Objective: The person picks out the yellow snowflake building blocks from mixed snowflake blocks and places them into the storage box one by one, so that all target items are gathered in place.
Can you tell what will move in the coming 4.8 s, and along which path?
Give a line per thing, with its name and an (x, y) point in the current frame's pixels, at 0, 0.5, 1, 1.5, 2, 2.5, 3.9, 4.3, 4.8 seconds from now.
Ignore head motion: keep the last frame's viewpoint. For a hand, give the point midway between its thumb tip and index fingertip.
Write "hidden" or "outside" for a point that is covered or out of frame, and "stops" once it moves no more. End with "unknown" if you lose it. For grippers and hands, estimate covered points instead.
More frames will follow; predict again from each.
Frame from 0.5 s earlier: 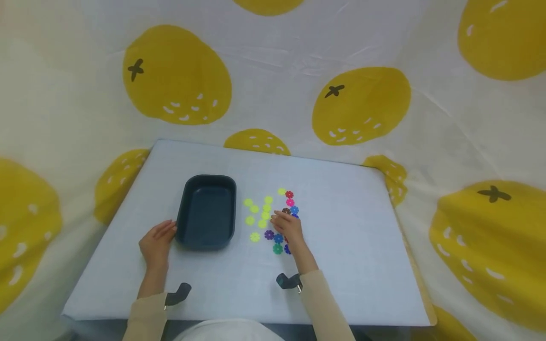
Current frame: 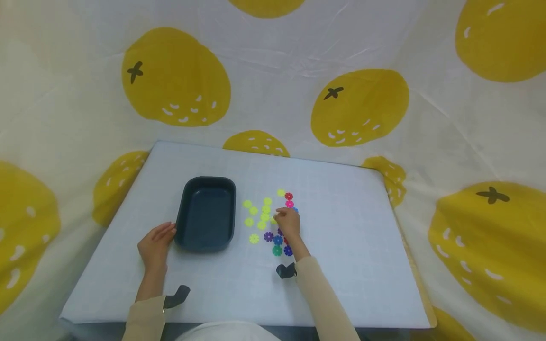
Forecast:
yellow snowflake block: (274, 220) (274, 219) (275, 218) (271, 218) (256, 206) (208, 209) (187, 244) (188, 244) (191, 243)
right hand: (274, 215) (274, 221) (275, 220) (274, 216) (258, 204) (209, 207) (185, 239) (188, 238) (194, 229)

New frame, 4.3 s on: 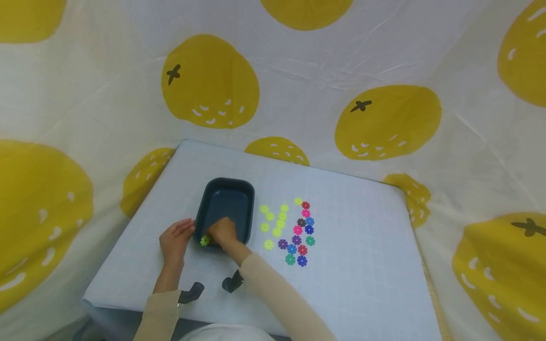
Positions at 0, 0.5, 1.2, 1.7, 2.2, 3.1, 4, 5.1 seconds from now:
yellow snowflake block: (298, 202) (298, 202) (298, 202) (298, 202) (298, 202) (298, 202) (299, 201) (274, 180)
right hand: (205, 235) (212, 227) (272, 193) (297, 194) (307, 199) (302, 199) (301, 203) (275, 180)

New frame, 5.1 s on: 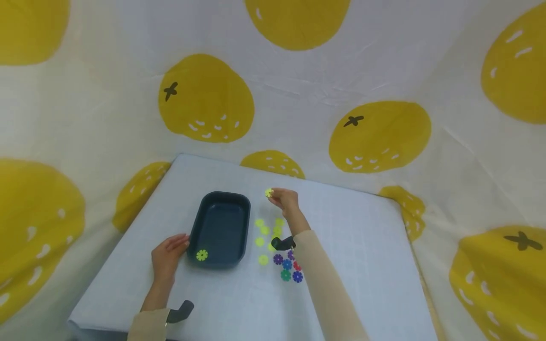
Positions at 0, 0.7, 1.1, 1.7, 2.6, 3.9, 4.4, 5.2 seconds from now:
yellow snowflake block: (270, 192) (218, 215) (209, 229) (209, 237) (205, 244) stops
right hand: (270, 192) (219, 214) (210, 228) (209, 236) (207, 235) (256, 193) (287, 197) (294, 214)

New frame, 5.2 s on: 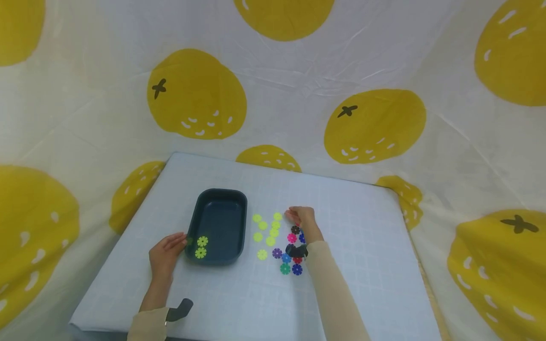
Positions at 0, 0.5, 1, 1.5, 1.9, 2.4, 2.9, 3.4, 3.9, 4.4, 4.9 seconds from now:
yellow snowflake block: (277, 216) (277, 216) (277, 216) (276, 215) (278, 215) (279, 212) (279, 207) (272, 200) (246, 195) (223, 205) (211, 219)
right hand: (290, 209) (288, 212) (278, 217) (277, 215) (279, 215) (281, 213) (282, 207) (274, 199) (247, 194) (226, 205) (216, 218)

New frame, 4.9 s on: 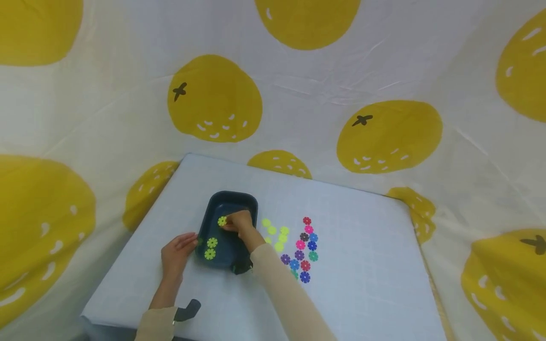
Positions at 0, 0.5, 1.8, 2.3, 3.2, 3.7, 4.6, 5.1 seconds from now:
yellow snowflake block: (223, 221) (217, 228) stops
right hand: (227, 220) (220, 227) (225, 210) (244, 202) (291, 215) (298, 222) (287, 227) (286, 229)

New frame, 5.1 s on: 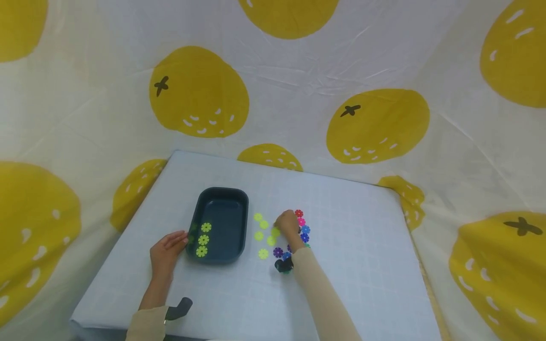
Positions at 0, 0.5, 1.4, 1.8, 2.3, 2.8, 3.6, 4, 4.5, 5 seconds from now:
yellow snowflake block: (276, 224) (277, 220) (265, 197) (258, 196) (244, 198) (228, 201) (216, 213) (216, 215) (209, 215) (206, 216)
right hand: (277, 224) (279, 218) (267, 196) (260, 193) (245, 196) (229, 199) (218, 210) (220, 213) (215, 212) (212, 207)

